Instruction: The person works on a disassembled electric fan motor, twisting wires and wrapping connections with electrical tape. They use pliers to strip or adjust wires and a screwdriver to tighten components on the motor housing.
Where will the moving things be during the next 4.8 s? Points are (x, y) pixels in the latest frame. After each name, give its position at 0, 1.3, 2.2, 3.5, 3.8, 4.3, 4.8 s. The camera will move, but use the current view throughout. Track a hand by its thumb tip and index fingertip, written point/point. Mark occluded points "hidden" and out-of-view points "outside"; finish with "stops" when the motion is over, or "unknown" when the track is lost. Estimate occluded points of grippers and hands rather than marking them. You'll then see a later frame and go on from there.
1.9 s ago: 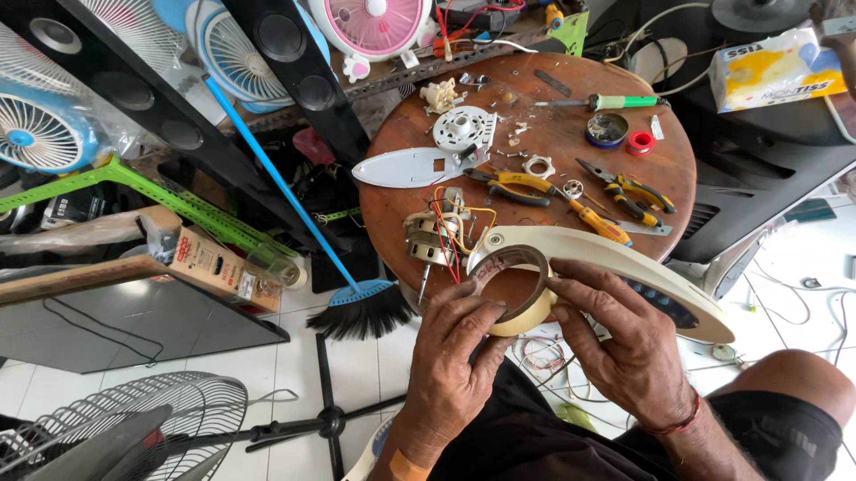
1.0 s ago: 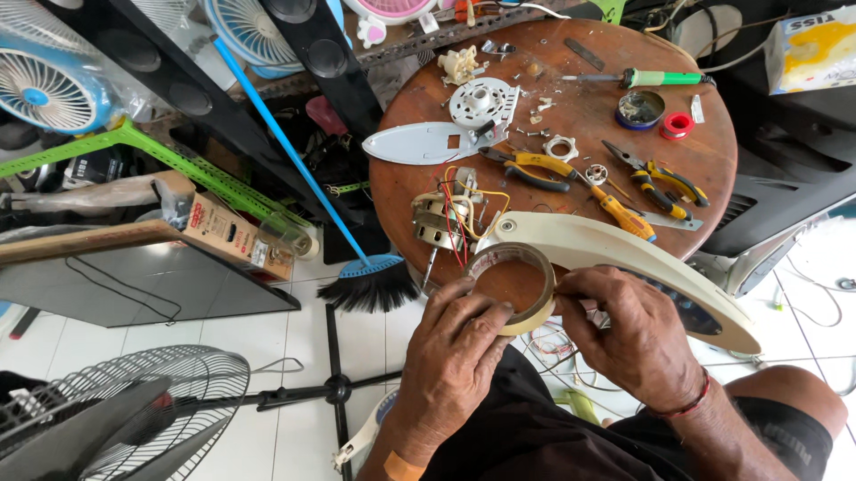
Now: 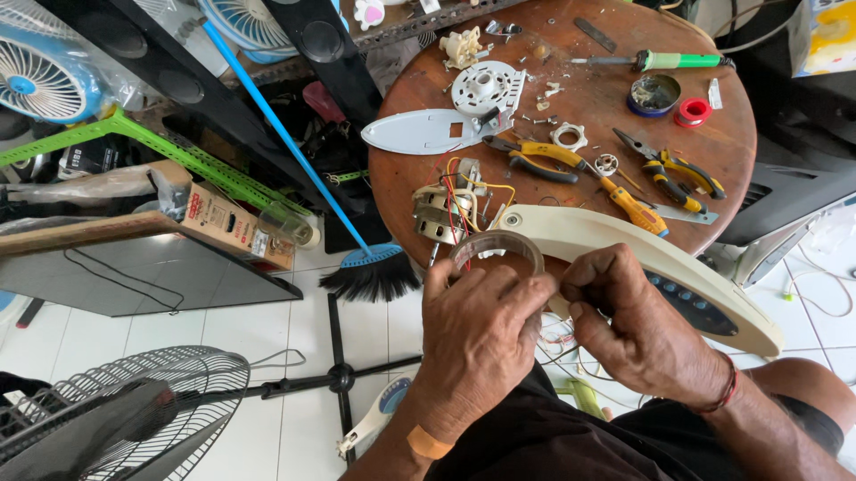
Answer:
roll of beige masking tape: (496, 265) (507, 333) (485, 312) (423, 139) stops
small piece of masking tape: (558, 299) (536, 331) hidden (504, 285) (494, 304) (507, 343) hidden
left hand: (533, 309)/(550, 286) (527, 337)/(533, 330) (490, 304)/(493, 310) (507, 294)/(495, 292) (483, 311)/(476, 303) (501, 344)/(496, 336) (457, 228)/(460, 199)
right hand: (582, 305)/(578, 290) (541, 343)/(544, 327) (564, 357)/(562, 364) (581, 284)/(506, 286) (578, 310)/(520, 305) (518, 350)/(512, 342) (494, 206)/(499, 190)

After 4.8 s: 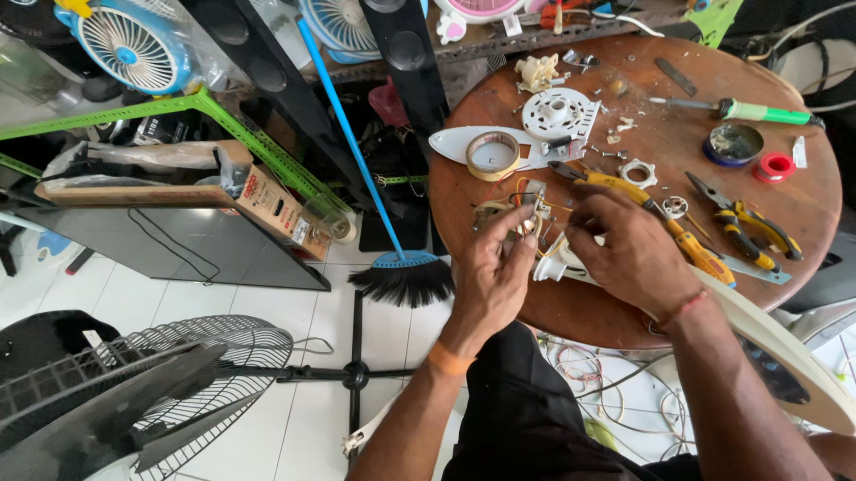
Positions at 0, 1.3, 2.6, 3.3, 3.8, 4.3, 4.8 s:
metal fan motor with colored wires: (506, 222) (498, 235) (500, 233) (488, 245) stops
small piece of masking tape: hidden (481, 246) (476, 243) (468, 240) stops
left hand: (531, 244)/(536, 216) (469, 240)/(474, 235) (469, 245)/(470, 244) (458, 239)/(456, 236) (448, 241)/(451, 229) (458, 238)/(460, 232) (456, 238)/(461, 233)
right hand: (567, 228)/(573, 213) (485, 248)/(483, 252) (479, 248)/(477, 251) (469, 235)/(465, 238) (470, 234)/(461, 231) (471, 232)/(462, 236) (465, 229)/(463, 237)

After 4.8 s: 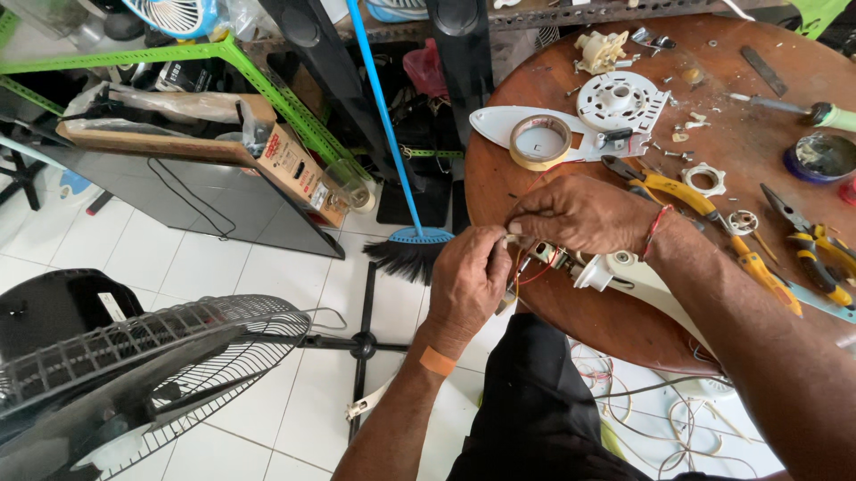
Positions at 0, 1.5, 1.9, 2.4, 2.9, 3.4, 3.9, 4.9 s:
left hand: (502, 238)/(508, 234) (503, 248)/(508, 247) (508, 242)/(513, 250) (511, 250)/(513, 250) (509, 251)/(507, 246) (506, 250)/(509, 247) (510, 251)/(515, 255) (515, 252)/(512, 251)
right hand: (513, 229)/(508, 237) (517, 241)/(521, 226) (520, 247)/(521, 229) (521, 250)/(522, 243) (516, 253)/(523, 244) stops

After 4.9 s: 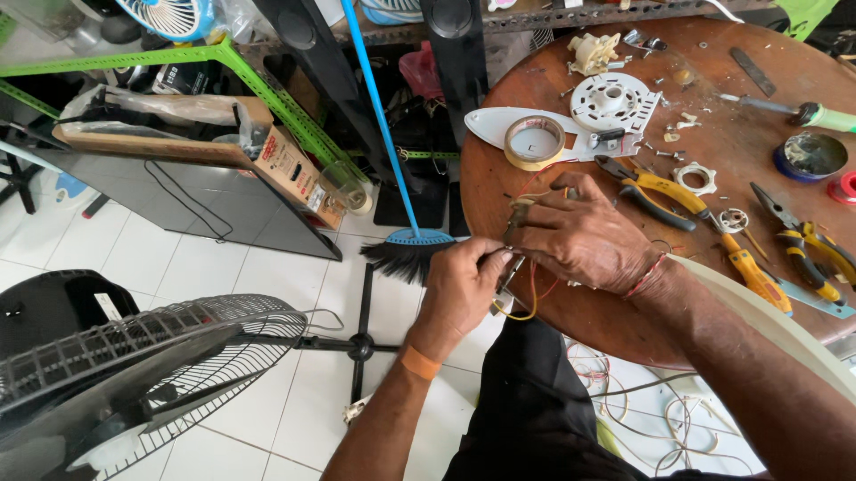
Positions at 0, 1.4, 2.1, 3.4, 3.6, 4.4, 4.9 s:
metal fan motor with colored wires: (528, 238) (548, 227) (549, 228) (555, 229) (559, 231) (557, 228) (582, 237)
left hand: (510, 251)/(506, 250) (523, 249)/(520, 250) (522, 242)/(526, 241) (525, 220)/(526, 206) (530, 232)/(536, 214) (536, 233)/(532, 212) (540, 193)/(548, 163)
right hand: (513, 250)/(522, 246) (610, 253)/(620, 209) (612, 255)/(615, 238) (624, 250)/(623, 224) (606, 240)/(590, 222) (609, 220)/(603, 211) (630, 208)/(625, 188)

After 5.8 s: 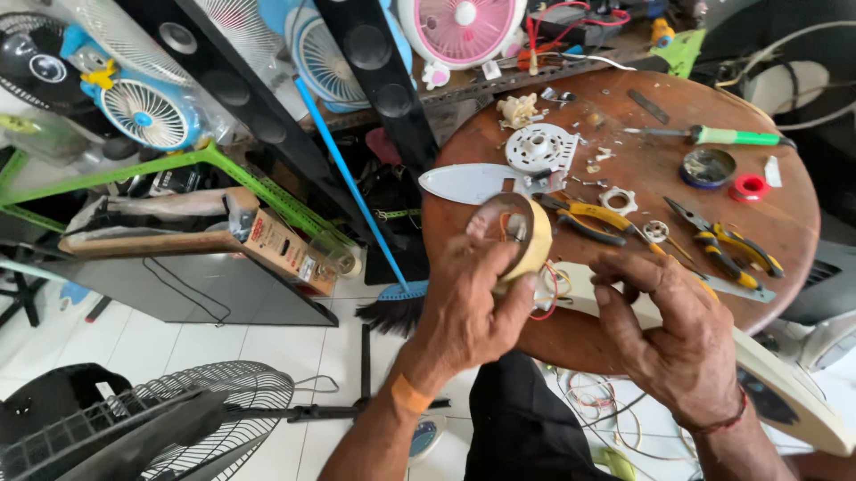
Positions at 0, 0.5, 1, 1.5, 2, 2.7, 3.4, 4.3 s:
roll of beige masking tape: (512, 237) (582, 285) (582, 293) (552, 276) (542, 283) (574, 335) (565, 331) (461, 174)
small piece of masking tape: hidden hidden (627, 317) (610, 318) (603, 311) (600, 323) (597, 336) (618, 404)
left hand: (532, 275)/(508, 286) (606, 336)/(585, 334) (620, 341)/(603, 344) (585, 311)/(600, 303) (585, 314)/(586, 305) (613, 330)/(604, 326) (586, 325)/(591, 322) (464, 184)/(467, 153)
right hand: (603, 290)/(605, 265) (638, 323)/(650, 274) (634, 324)/(654, 288) (628, 322)/(639, 304) (600, 324)/(617, 297) (606, 337)/(610, 336) (607, 345)/(602, 337) (635, 418)/(631, 415)

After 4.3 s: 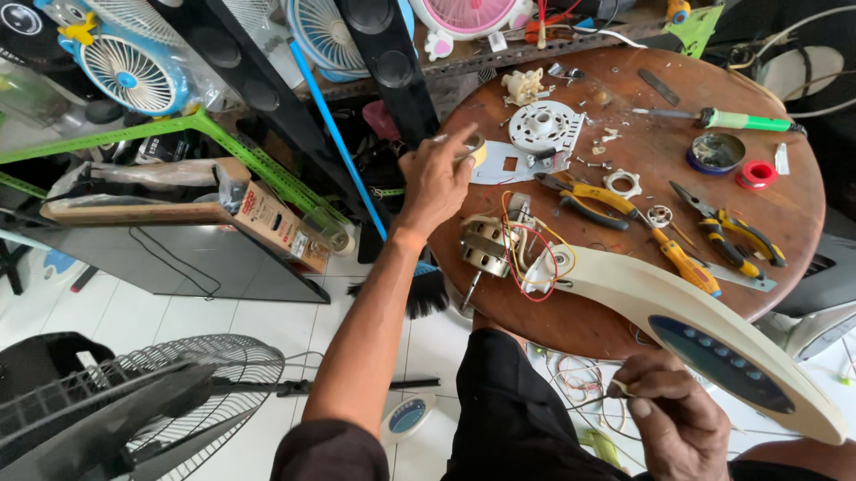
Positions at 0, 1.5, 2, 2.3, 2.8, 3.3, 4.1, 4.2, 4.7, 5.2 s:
roll of beige masking tape: (468, 150) (480, 162) stops
metal fan motor with colored wires: (492, 244) (492, 244) (492, 244) (487, 242) (490, 245) (498, 248) (501, 238) (502, 237) (507, 236) (511, 232)
small piece of masking tape: (621, 387) (556, 350) (575, 246) (570, 251) hidden hidden hidden (506, 264) (508, 263) (511, 245)
left hand: (470, 160)/(475, 127) (546, 350)/(547, 343) (511, 296)/(513, 273) (509, 280)/(509, 262) (503, 267)/(495, 253) (501, 248)/(495, 235) (506, 245)/(501, 212) (506, 244)/(501, 208) (502, 236)/(497, 216) (502, 221)/(498, 209)
right hand: (638, 402)/(634, 399) (558, 363)/(551, 347) (582, 254)/(584, 255) (569, 257)/(574, 254) (530, 274)/(531, 263) (480, 315)/(484, 306) (507, 270)/(513, 264) (510, 269)/(514, 262) (509, 265)/(513, 262) (514, 246)/(514, 252)

